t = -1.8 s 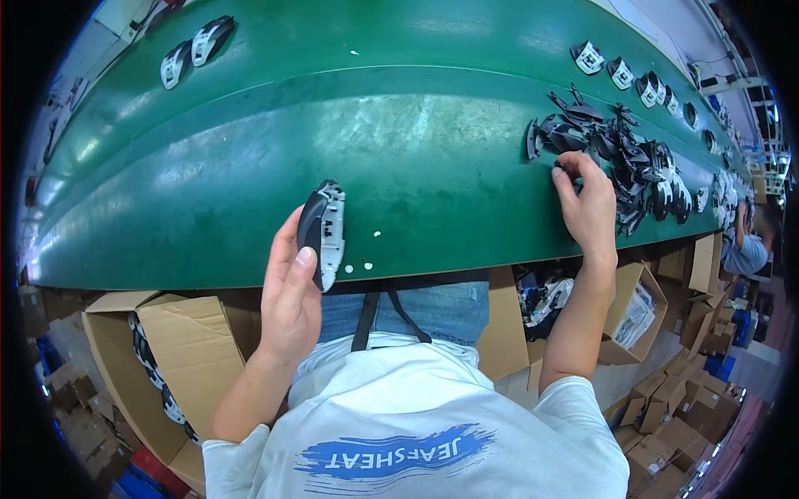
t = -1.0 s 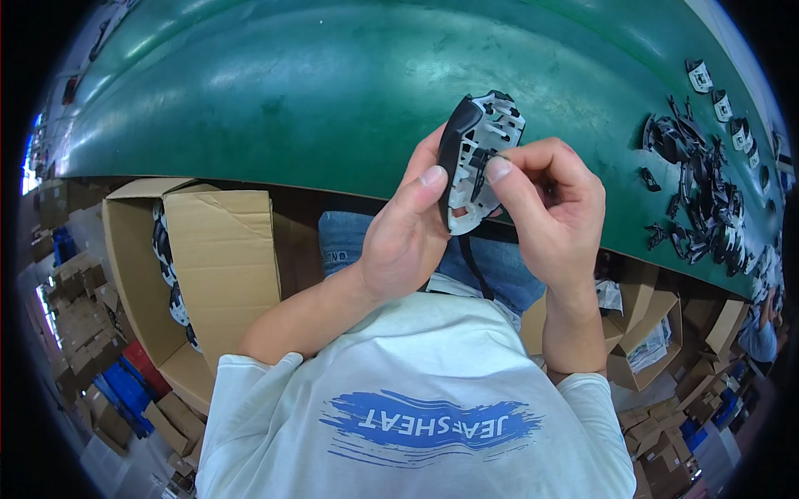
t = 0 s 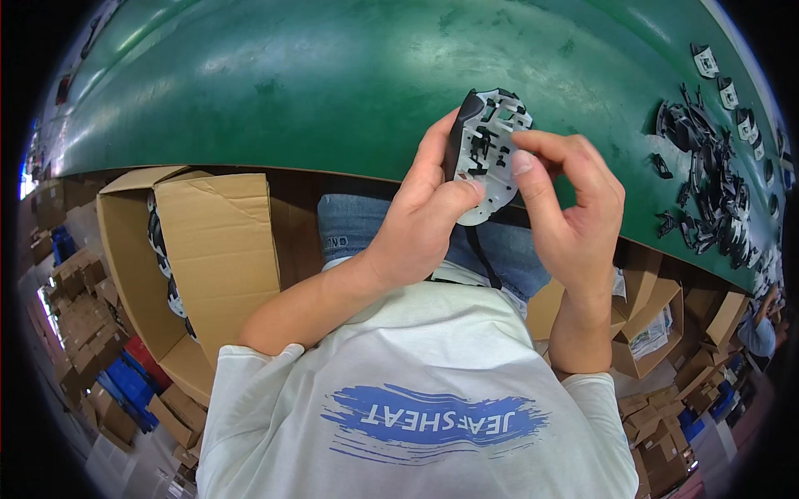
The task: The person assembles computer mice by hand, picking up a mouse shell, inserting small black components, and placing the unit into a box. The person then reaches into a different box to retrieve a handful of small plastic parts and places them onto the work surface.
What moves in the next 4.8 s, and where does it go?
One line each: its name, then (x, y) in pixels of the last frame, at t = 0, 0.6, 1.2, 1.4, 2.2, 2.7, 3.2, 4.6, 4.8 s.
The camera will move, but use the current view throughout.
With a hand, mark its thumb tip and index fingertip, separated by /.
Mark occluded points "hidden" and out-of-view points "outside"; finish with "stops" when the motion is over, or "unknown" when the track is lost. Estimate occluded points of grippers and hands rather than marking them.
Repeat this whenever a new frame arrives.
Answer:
black and white mouse shell: (487, 155) (483, 156) (491, 156) (486, 158) (170, 254) (169, 253) hidden hidden hidden
black and white mouse shell: outside outside outside outside outside outside outside (204, 4) (240, 34)
small black plastic insert: hidden hidden hidden hidden hidden hidden (574, 79) (506, 52) (493, 53)
left hand: (473, 187)/(476, 112) (462, 182)/(468, 116) (465, 179)/(470, 122) (457, 183)/(453, 113) (159, 260)/(169, 254) (200, 252)/(199, 248) (131, 236)/(134, 229) outside (223, 10)/(250, 7)
right hand: (512, 162)/(520, 149) (490, 179)/(520, 102) (493, 177)/(520, 101) (483, 186)/(510, 96) (654, 138)/(657, 128) (634, 126)/(644, 115) (586, 79)/(588, 73) (508, 58)/(509, 53) (506, 57)/(508, 51)

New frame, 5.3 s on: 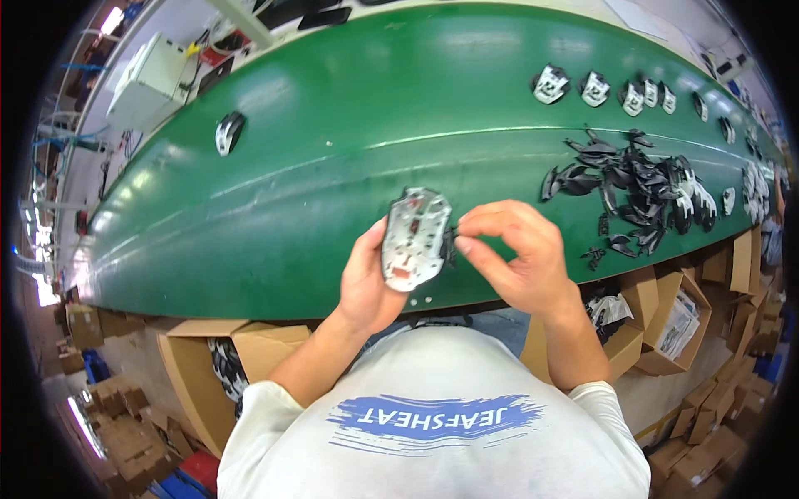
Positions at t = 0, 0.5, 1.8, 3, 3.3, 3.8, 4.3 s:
black and white mouse shell: (416, 237) (410, 252) (429, 263) (430, 257) (428, 264) (435, 272) (438, 278)
small black plastic insert: (449, 245) (401, 250) (420, 260) (422, 258) (420, 264) (422, 275) hidden
left hand: (374, 225)/(413, 204) (373, 239)/(405, 212) (411, 279)/(417, 232) (414, 272)/(414, 236) (412, 277)/(411, 245) (420, 292)/(416, 239) (419, 304)/(422, 244)
right hand: (461, 243)/(467, 230) (425, 251)/(416, 244) (438, 266)/(435, 217) (428, 270)/(430, 202) (428, 275)/(427, 206) (426, 277)/(424, 222) (431, 281)/(422, 224)

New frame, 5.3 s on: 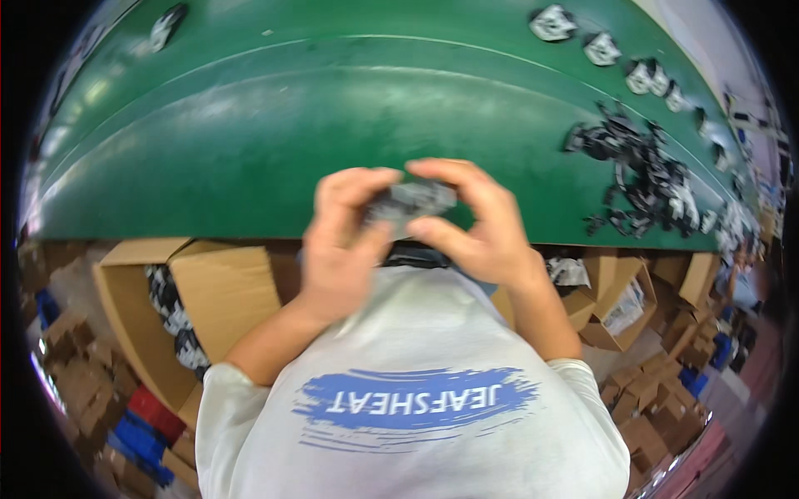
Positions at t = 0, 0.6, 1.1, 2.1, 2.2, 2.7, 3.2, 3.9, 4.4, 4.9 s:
black and white mouse shell: (409, 203) (172, 312) (182, 305) hidden hidden hidden hidden hidden hidden hidden
black and white mouse shell: (167, 26) (167, 26) (167, 26) (167, 26) (156, 31) (157, 29) outside (460, 195) (476, 199) (471, 199)
small black plastic insert: hidden hidden hidden hidden hidden (538, 170) (505, 182) (470, 187) (489, 197) (482, 204)
left hand: (376, 233)/(383, 182) (168, 318)/(159, 309) (194, 300)/(183, 292) (156, 51)/(143, 43) (164, 28)/(135, 24) (160, 35)/(139, 30) (210, 4)/outside (413, 176)/(467, 179) (435, 173)/(490, 181) (482, 217)/(479, 181)
right hand: (421, 228)/(425, 174) (574, 136)/(586, 117) (630, 180)/(638, 171) (608, 186)/(617, 177) (607, 177)/(615, 160) (537, 176)/(542, 162) (519, 188)/(523, 173) (494, 192)/(496, 176) (503, 191)/(509, 176) (485, 203)/(490, 191)

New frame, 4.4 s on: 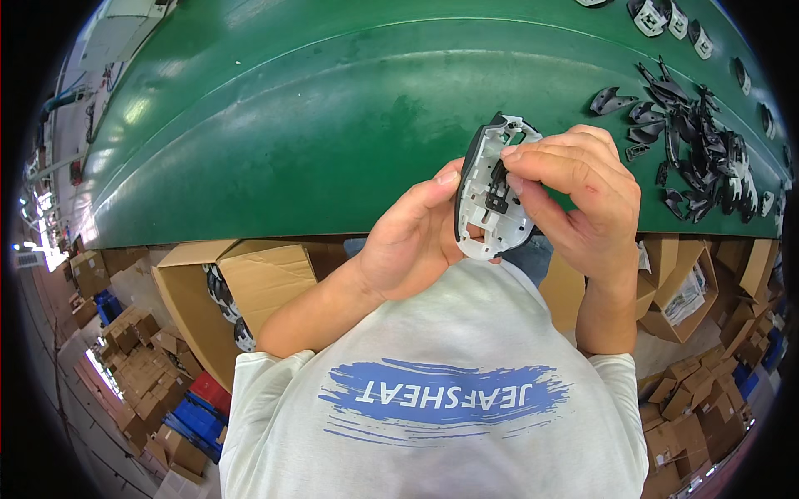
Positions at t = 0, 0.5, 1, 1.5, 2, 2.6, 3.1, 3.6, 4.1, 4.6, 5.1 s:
black and white mouse shell: (497, 187) (494, 186) (485, 180) (485, 184) (485, 188) (486, 191) (485, 215) (457, 240) (242, 199) (250, 290) hidden
small black plastic insert: (498, 187) (496, 195) (482, 178) (480, 184) (482, 190) (477, 196) (473, 211) hidden hidden hidden hidden
left hand: (438, 166)/(504, 167) (494, 209)/(498, 167) (475, 201)/(476, 157) (475, 207)/(475, 158) (467, 208)/(466, 153) (459, 210)/(459, 157) (449, 198)/(466, 161) (415, 227)/(428, 207) (234, 226)/(212, 199) (259, 292)/(228, 290) (192, 193)/(179, 182)
right hand: (518, 178)/(514, 162) (502, 192)/(499, 181) (515, 189)/(519, 168) (506, 185)/(514, 154) (490, 208)/(504, 124) (486, 211)/(499, 135) (478, 232)/(483, 135) (444, 250)/(416, 184) (633, 140)/(643, 114) (646, 144)/(653, 126) (598, 143)/(608, 128)

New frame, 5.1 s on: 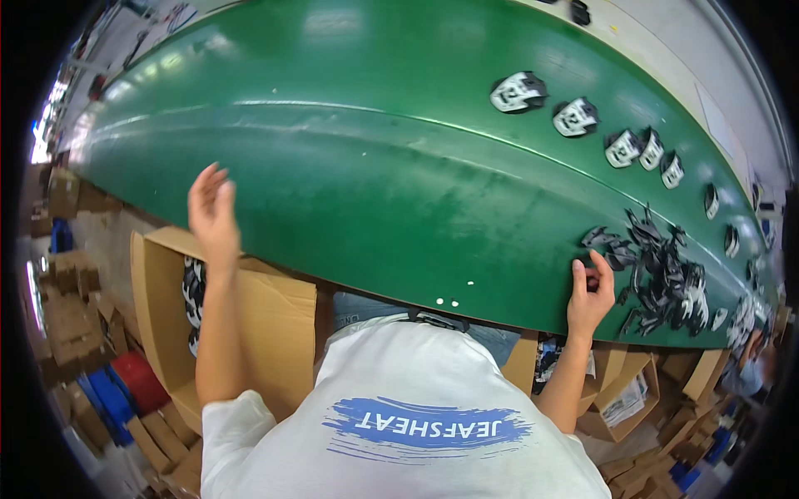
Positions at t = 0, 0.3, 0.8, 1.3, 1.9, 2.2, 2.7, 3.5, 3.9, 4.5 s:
black and white mouse shell: (518, 92) (523, 88) (480, 191) (495, 246) (492, 267) (496, 274) (487, 271) (357, 250) (189, 297) (191, 274)
small black plastic insert: hidden (591, 278) (526, 284) (490, 250) (488, 262) (490, 272) (482, 270) (352, 241) hidden hidden
left hand: (229, 185)/(219, 167) (513, 108)/(506, 72) (446, 162)/(489, 158) (468, 231)/(500, 215) (479, 283)/(498, 230) (475, 288)/(495, 236) (467, 284)/(482, 240) (317, 247)/(345, 217) (188, 303)/(178, 290) (190, 264)/(173, 249)
right hand: (582, 265)/(592, 254) (583, 262)/(588, 255) (545, 277)/(548, 271) (502, 243)/(512, 239) (514, 272)/(528, 244) (502, 289)/(528, 232) (488, 284)/(515, 234) (523, 270)/(540, 220) (611, 272)/(614, 262) (614, 327)/(621, 323)

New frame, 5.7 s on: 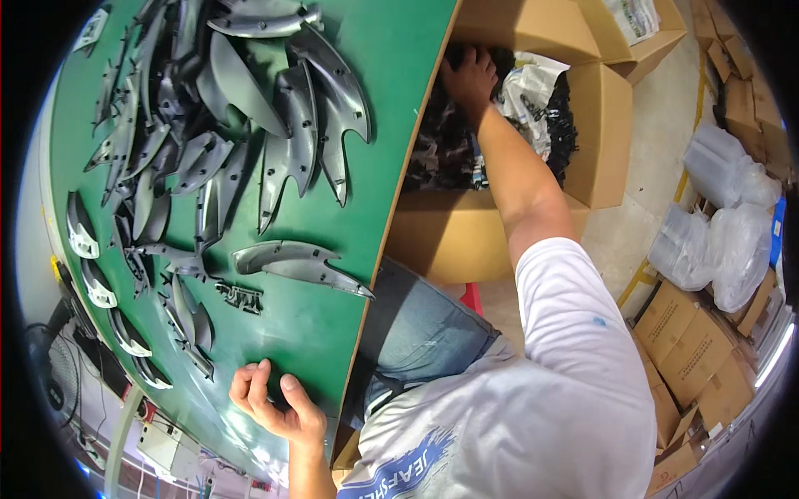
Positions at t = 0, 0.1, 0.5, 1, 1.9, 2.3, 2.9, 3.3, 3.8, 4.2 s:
handful of small black plastic parts: hidden hidden hidden hidden hidden (467, 143) (566, 137) (230, 378) (212, 394) (226, 392)
left hand: (282, 380)/(260, 363) (282, 381)/(260, 366) (282, 379)/(263, 365) (273, 365)/(257, 351) (287, 353)/(267, 342) (289, 350)/(269, 340) (287, 351)/(269, 340) (199, 393)/(194, 364) (195, 410)/(187, 392) (200, 402)/(193, 387)
right hand: (431, 63)/(459, 45) (421, 76)/(448, 58) (379, 156)/(389, 127) (372, 176)/(372, 153) (382, 187)/(366, 166) (393, 172)/(380, 150) (573, 108)/(554, 90) (197, 413)/(179, 394) (206, 419)/(189, 406) (195, 412)/(164, 392)

